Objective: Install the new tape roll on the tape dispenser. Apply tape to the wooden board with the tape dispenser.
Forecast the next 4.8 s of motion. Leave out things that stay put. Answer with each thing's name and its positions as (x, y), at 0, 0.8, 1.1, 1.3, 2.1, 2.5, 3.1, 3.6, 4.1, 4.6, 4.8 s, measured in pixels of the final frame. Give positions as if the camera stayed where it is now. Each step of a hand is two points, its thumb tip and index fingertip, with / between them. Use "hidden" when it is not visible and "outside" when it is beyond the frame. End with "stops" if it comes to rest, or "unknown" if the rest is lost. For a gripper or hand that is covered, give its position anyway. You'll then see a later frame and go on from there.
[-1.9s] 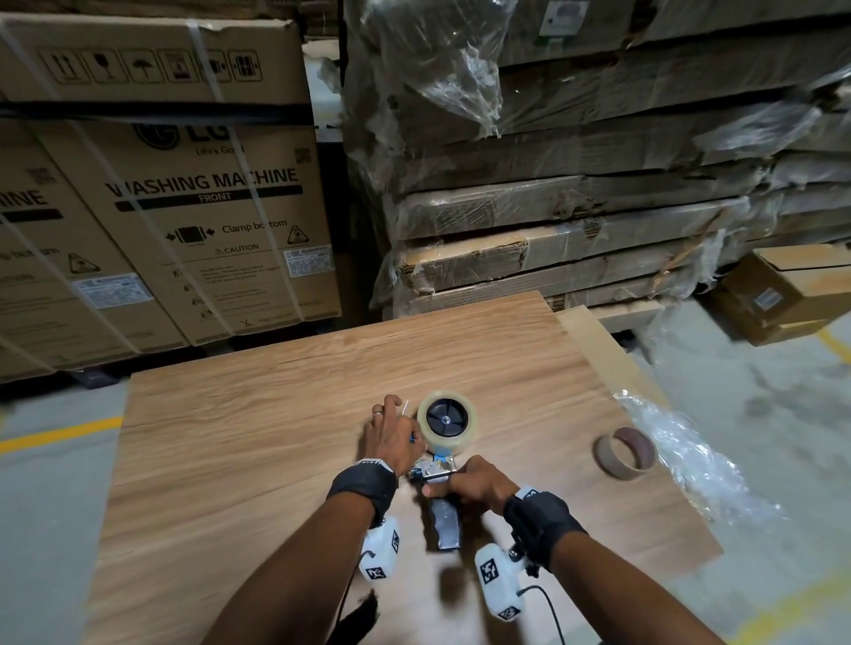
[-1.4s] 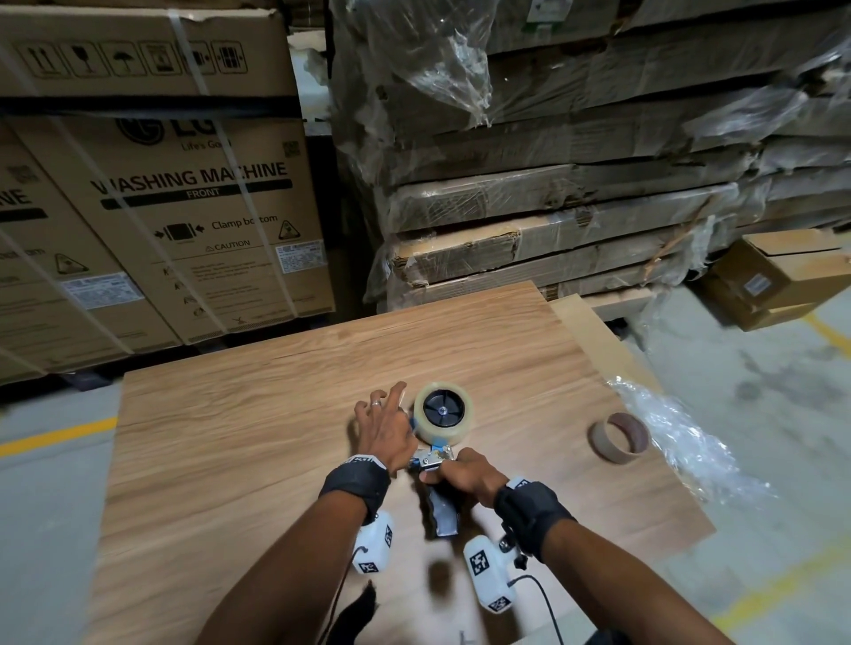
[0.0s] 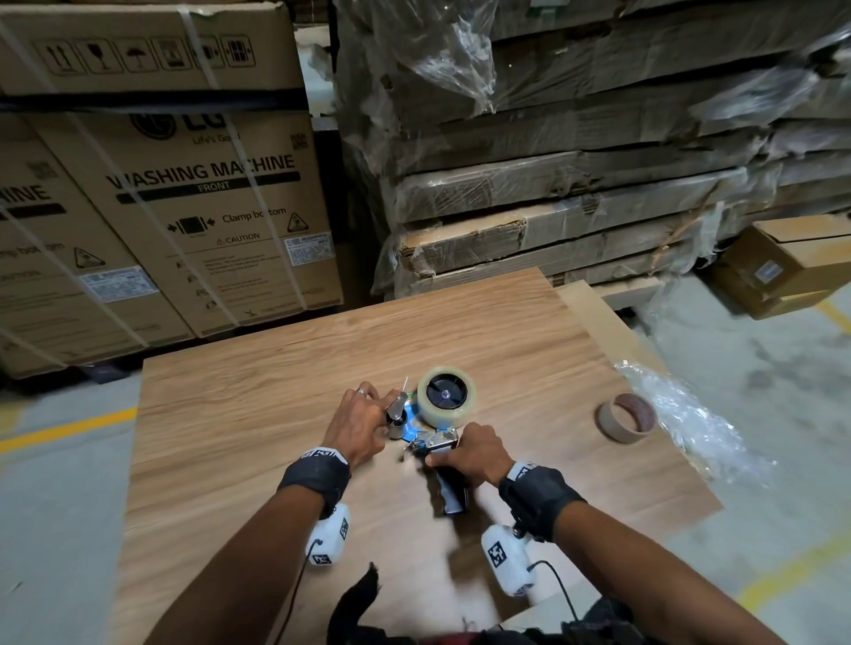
tape dispenser with clear tape roll: (436, 428) (433, 406) (425, 408) (436, 428) (438, 421) (446, 420) (451, 422) (448, 424) (460, 405) (447, 444) (442, 458)
left hand: (380, 433)/(397, 398) (380, 436)/(397, 395) (381, 437)/(397, 407) (382, 436)/(397, 405) (394, 424)/(395, 427) (394, 419)/(399, 418) (402, 419)/(401, 413) (394, 421)/(395, 415) (396, 450)/(413, 430) (401, 479)/(409, 457) (396, 486)/(404, 462)
right hand: (427, 462)/(455, 454) (403, 434)/(417, 436) (416, 449)/(427, 423) (429, 460)/(464, 443) (432, 447)/(437, 455) (442, 441)/(451, 450) (447, 439)/(454, 448) (452, 441)/(461, 452) (451, 444)/(459, 454) (439, 494)/(461, 513) (440, 511)/(456, 523)

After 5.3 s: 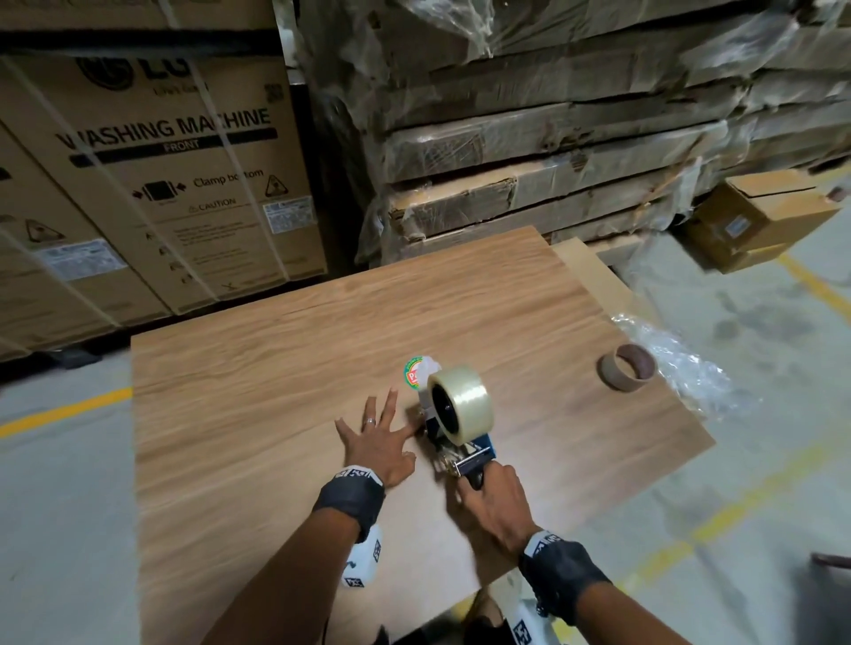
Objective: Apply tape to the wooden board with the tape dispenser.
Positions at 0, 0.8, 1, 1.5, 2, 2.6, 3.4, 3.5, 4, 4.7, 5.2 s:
tape dispenser with clear tape roll: (459, 431) (470, 458) (474, 460) (472, 458) (476, 469) (498, 511) (499, 511) (505, 521) (523, 553) (524, 559) (537, 595)
left hand: (408, 457)/(415, 426) (408, 467)/(425, 416) (419, 479)/(429, 429) (424, 487)/(426, 454) (426, 484)/(429, 449) (431, 536)/(448, 481) (437, 549)/(452, 489) (436, 548)/(451, 487) (446, 558)/(460, 495) (476, 615)/(467, 522) (468, 620)/(473, 523)
right hand: (458, 479)/(477, 492) (475, 514)/(495, 518) (477, 519)/(492, 527) (479, 521)/(489, 533) (485, 536)/(496, 546) (501, 581)/(510, 599) (514, 584)/(520, 590) (517, 592)/(527, 601) (533, 628)/(542, 640) (534, 637)/(544, 644) outside

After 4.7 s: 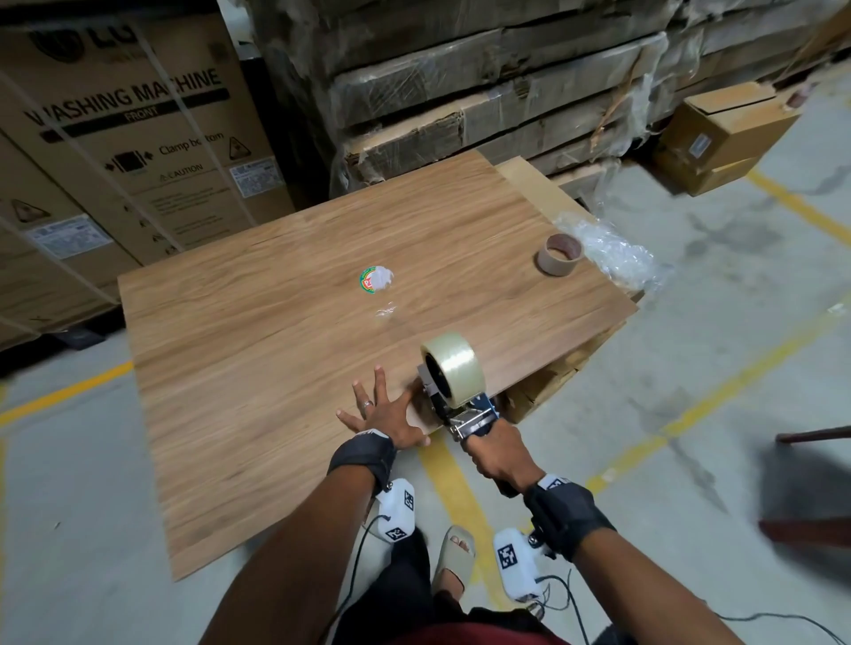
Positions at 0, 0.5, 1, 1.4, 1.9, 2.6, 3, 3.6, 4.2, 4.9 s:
tape dispenser with clear tape roll: (456, 392) (467, 416) (470, 425) (469, 430) (464, 435) (495, 448) (527, 390) (485, 292) (428, 255) (437, 230)
left hand: (428, 450)/(419, 386) (421, 453)/(422, 384) (416, 452)/(423, 383) (419, 450)/(423, 382) (415, 448)/(424, 381) (417, 449)/(424, 383) (416, 451)/(423, 384) (413, 403)/(394, 367) (380, 259)/(380, 237) (374, 232)/(373, 220)
right hand: (466, 446)/(474, 450) (478, 473)/(487, 477) (485, 482)/(491, 488) (482, 485)/(492, 493) (474, 488)/(482, 488) (516, 500)/(520, 509) (533, 448)/(542, 456) (481, 337)/(493, 348) (418, 263)/(412, 271) (431, 238)/(423, 246)

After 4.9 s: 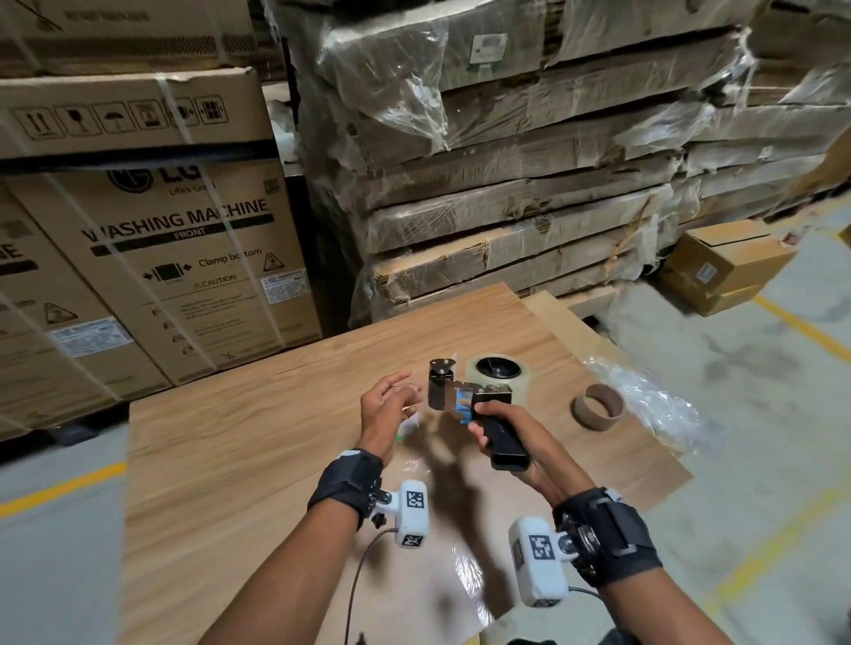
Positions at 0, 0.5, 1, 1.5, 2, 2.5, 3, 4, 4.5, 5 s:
tape dispenser with clear tape roll: (481, 399) (491, 370) (500, 339) (491, 333) (478, 342) (462, 352) (457, 358) (432, 339) stops
left hand: (411, 389)/(410, 375) (430, 373)/(434, 364) (451, 358)/(450, 347) (438, 351)/(435, 341) (417, 349)/(420, 350) (400, 342)/(405, 345) (391, 335)/(394, 340) (353, 359)/(358, 351) (348, 371)/(353, 362) (355, 368)/(360, 359)
right hand: (476, 410)/(465, 412) (490, 378)/(479, 384) (503, 350)/(496, 357) (491, 343)/(484, 351) (480, 350)/(472, 355) (472, 355)/(466, 363) (472, 362)/(464, 374) (430, 351)/(429, 359) (425, 356)/(423, 364) (422, 355)/(440, 375)

